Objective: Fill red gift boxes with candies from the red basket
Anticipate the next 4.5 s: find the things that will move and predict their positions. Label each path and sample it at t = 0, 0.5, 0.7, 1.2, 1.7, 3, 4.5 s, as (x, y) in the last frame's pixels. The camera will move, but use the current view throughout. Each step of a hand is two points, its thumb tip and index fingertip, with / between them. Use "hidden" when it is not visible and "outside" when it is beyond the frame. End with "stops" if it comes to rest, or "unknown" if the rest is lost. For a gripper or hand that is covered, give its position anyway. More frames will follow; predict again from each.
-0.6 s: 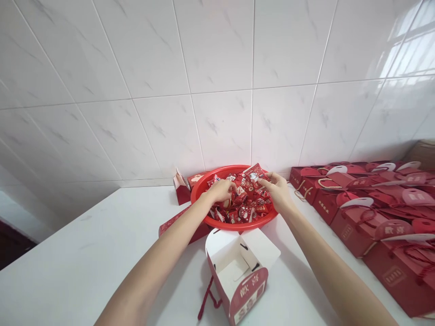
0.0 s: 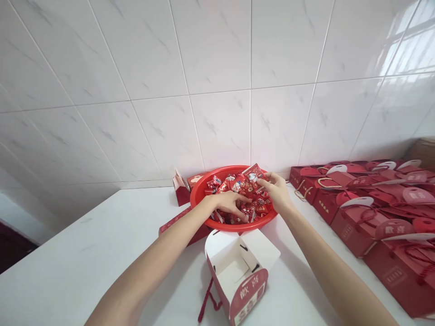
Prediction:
left hand: (244, 221)/(251, 205) (245, 196)/(238, 199) (239, 186)/(235, 190) (239, 213)/(242, 214) (237, 210)/(240, 208) (235, 211)/(239, 213) (238, 183)/(230, 189)

